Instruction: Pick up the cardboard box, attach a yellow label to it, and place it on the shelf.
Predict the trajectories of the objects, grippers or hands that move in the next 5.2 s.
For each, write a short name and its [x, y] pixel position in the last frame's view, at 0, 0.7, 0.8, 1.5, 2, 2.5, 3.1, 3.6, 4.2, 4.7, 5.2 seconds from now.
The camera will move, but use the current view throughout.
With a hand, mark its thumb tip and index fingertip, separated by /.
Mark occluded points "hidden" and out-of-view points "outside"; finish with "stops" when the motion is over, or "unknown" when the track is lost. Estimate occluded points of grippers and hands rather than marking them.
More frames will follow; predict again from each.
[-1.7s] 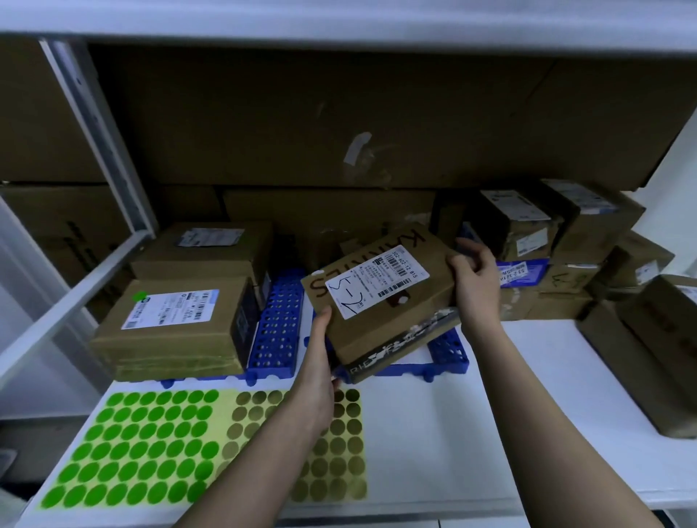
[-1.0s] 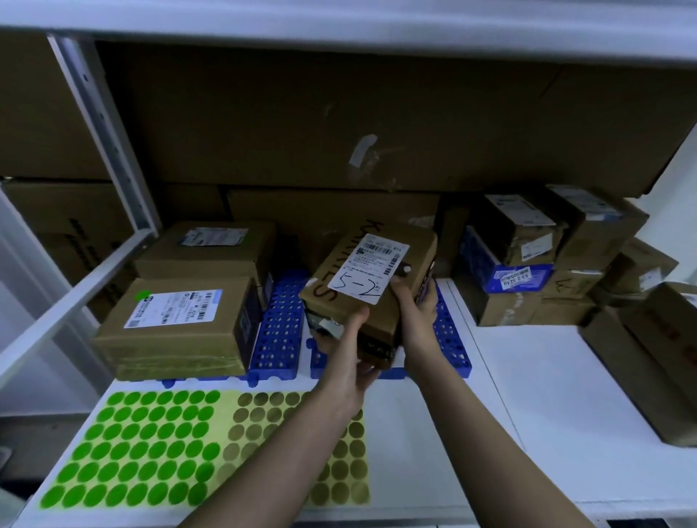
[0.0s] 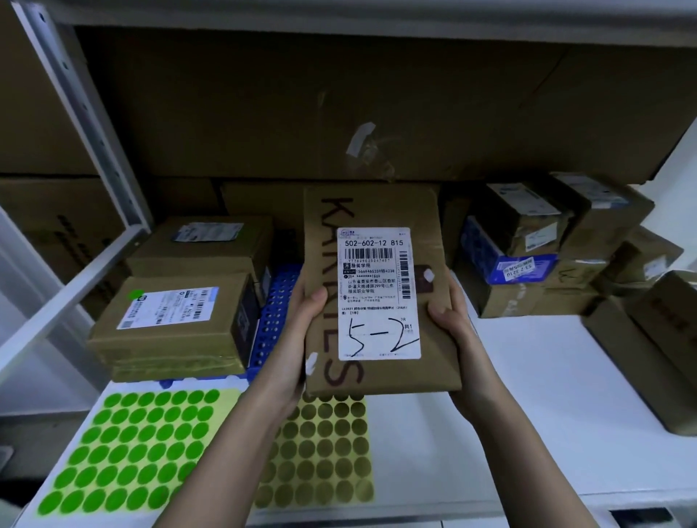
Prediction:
KARRIES cardboard box marked 5-2: [379, 292] [408, 306] [411, 307] [441, 373] [444, 388] [448, 388] stops
left hand: [326, 293]/[332, 281] [341, 305]/[340, 279] [348, 304]/[343, 281] [392, 346]/[401, 356] [404, 357]/[403, 367] [407, 360]/[406, 366] [369, 362]/[373, 360] [301, 368]/[315, 360] [291, 411]/[294, 385] [318, 437]/[319, 387] [320, 436]/[313, 385]
right hand: [427, 307]/[427, 264] [469, 298]/[447, 268] [472, 299]/[446, 271] [473, 349]/[450, 349] [470, 362]/[457, 359] [469, 358]/[461, 360] [481, 337]/[476, 327] [371, 333]/[361, 331] [320, 402]/[338, 372] [318, 394]/[352, 366] [345, 398]/[350, 356]

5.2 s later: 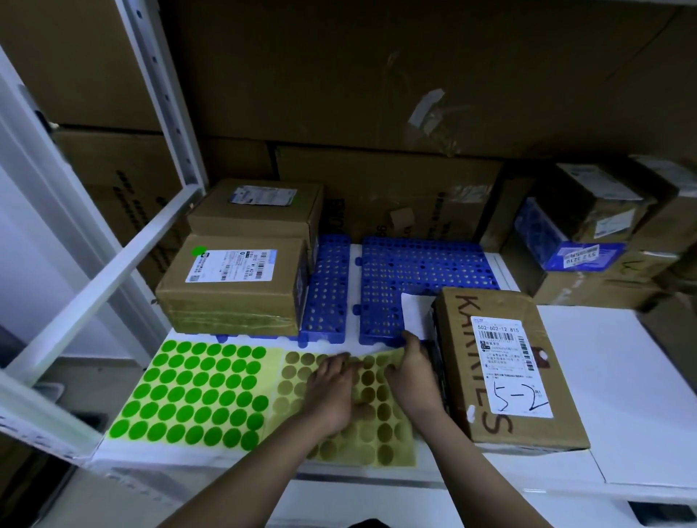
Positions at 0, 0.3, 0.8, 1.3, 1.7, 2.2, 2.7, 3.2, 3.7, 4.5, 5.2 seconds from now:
sheet of yellow-gold round stickers: [348, 407] [361, 401] [379, 358] [366, 356] [363, 352] [362, 353] [365, 360] [374, 359] [362, 386] [348, 392] [350, 408]
yellow-gold round sticker: hidden [396, 338] [383, 281] [374, 284] [375, 285] [374, 287] [374, 294] [382, 294] [405, 288] [420, 279] [375, 363]
left hand: [370, 401]/[362, 353] [372, 385]/[363, 339] [376, 296]/[376, 298] [366, 289]/[372, 289] [370, 294]/[375, 290] [368, 281]/[379, 282] [367, 281]/[379, 288] [366, 282]/[379, 291] [376, 309]/[378, 327] [317, 346]/[328, 347] [330, 364]/[348, 342]
right hand: [396, 368]/[401, 328] [407, 345]/[405, 313] [384, 286]/[384, 278] [375, 285]/[366, 268] [376, 285]/[369, 267] [379, 286]/[375, 270] [383, 287]/[382, 283] [385, 291]/[387, 284] [392, 328]/[406, 282] [416, 334]/[421, 277] [363, 418]/[373, 360]

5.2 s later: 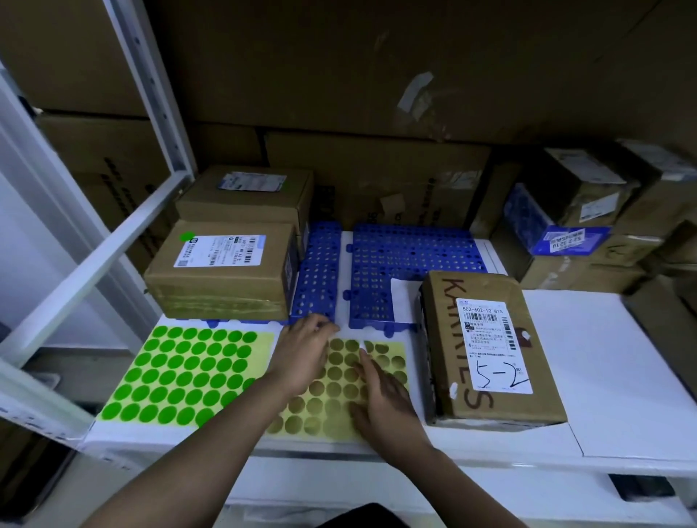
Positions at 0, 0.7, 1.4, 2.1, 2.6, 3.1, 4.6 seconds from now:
KARRIES cardboard box marked 5-2: [491, 347] [491, 347] [491, 347] [491, 347] [491, 347] [491, 347] [445, 239]
sheet of yellow-gold round stickers: [340, 390] [367, 378] stops
yellow-gold round sticker: [363, 345] [467, 372] [475, 395] [471, 394] [474, 395] [476, 394] hidden
left hand: [319, 347]/[337, 326] [424, 353]/[440, 349] [456, 377]/[478, 368] [463, 388]/[476, 372] [473, 390]/[476, 372] [434, 352]/[436, 337] [416, 252]/[390, 250]
right hand: [351, 398]/[361, 343] [469, 364]/[470, 365] [476, 382]/[483, 380] [479, 390]/[493, 348] [489, 388]/[503, 353] [538, 347]/[536, 328] [459, 245]/[468, 272]

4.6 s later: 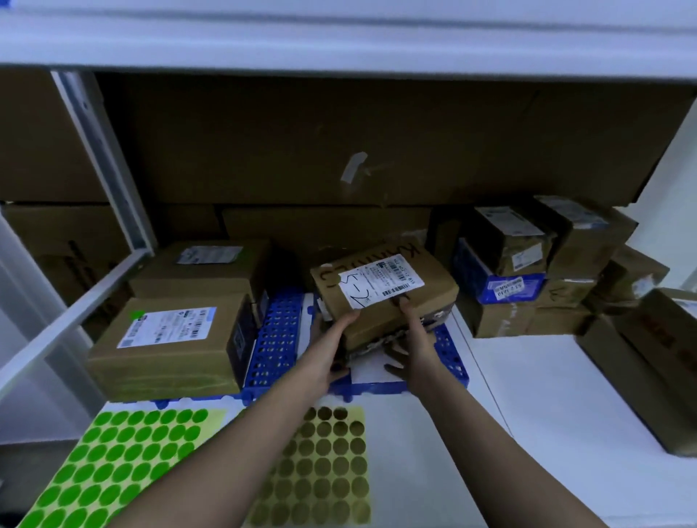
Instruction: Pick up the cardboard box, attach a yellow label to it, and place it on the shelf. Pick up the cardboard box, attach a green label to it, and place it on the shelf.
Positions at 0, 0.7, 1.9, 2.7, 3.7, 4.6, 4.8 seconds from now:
KARRIES cardboard box marked 5-2: [383, 296] [369, 283] [358, 278] stops
left hand: [356, 311]/[337, 310] [333, 273]/[333, 294] [322, 283]/[322, 297] [312, 300]/[330, 307] [532, 292]/[526, 299] outside/[665, 331] outside
right hand: [397, 301]/[417, 325] [414, 278]/[412, 295] [385, 301]/[398, 293] [391, 310]/[410, 302] [603, 276]/[607, 290] outside outside

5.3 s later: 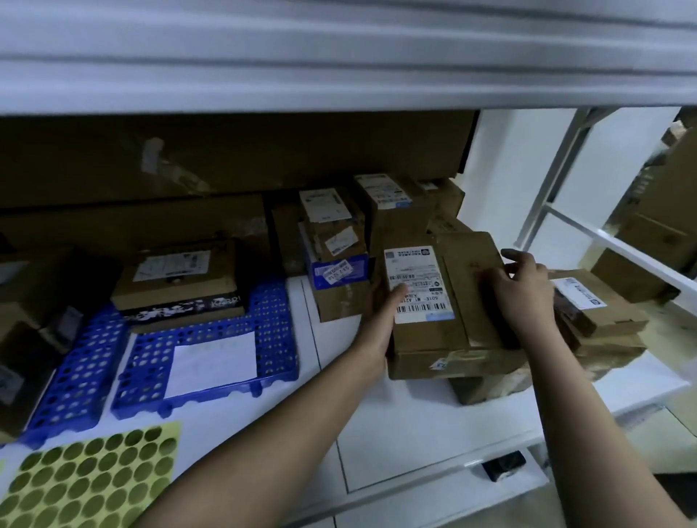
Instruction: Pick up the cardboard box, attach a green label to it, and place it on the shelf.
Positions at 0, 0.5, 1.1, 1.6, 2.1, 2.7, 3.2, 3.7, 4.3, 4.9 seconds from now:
taped cardboard box with red Chinese lettering: [449, 305] [291, 336] [118, 381] [121, 359] [90, 327] [89, 326] outside outside [78, 349] [221, 411]
left hand: [409, 284]/[408, 281] [245, 321]/[240, 303] [78, 336]/[101, 314] outside/[44, 292] [39, 346]/[36, 342] [23, 314]/[69, 315] outside outside outside/[32, 340] [149, 401]/[182, 404]
right hand: [493, 266]/[503, 251] [311, 300]/[353, 261] [149, 320]/[180, 291] [154, 318]/[191, 295] [150, 316]/[209, 317] [170, 300]/[163, 308] [125, 283]/[91, 289] [149, 283]/[142, 259] [168, 309]/[162, 301] [263, 368]/[250, 375]

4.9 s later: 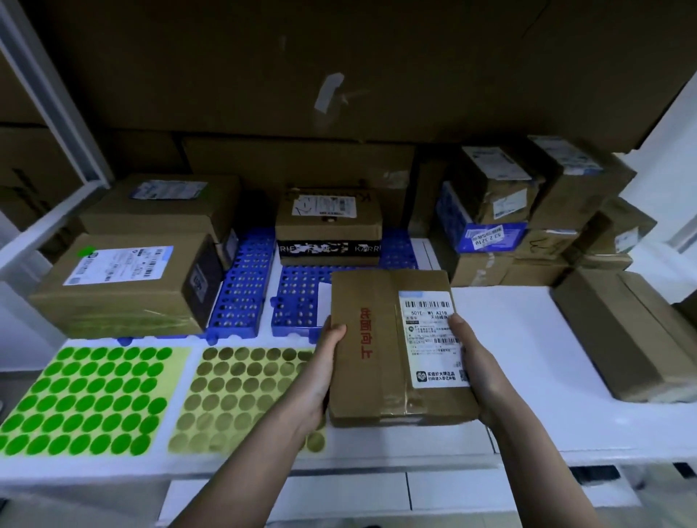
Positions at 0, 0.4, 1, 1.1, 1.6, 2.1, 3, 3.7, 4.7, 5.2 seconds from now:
sheet of green round stickers: [89, 398] [89, 398] [89, 398] [89, 398] [89, 398] [89, 398] [65, 407] [87, 410] [93, 394] [99, 387]
left hand: [344, 321]/[360, 332] [357, 329]/[362, 335] [344, 330]/[342, 325] [324, 330]/[326, 321] [188, 355]/[200, 349] [145, 395]/[144, 359] [136, 382]/[141, 354] [139, 377]/[143, 345] [108, 308]/[112, 292] [100, 301]/[106, 284]
right hand: [449, 315]/[425, 320] [446, 323]/[434, 319] [452, 313]/[461, 299] [439, 299]/[441, 285] [212, 341]/[211, 354] [160, 366]/[176, 359] [154, 373]/[143, 374] [157, 399]/[144, 380] [135, 350]/[123, 329] [150, 335]/[140, 332]

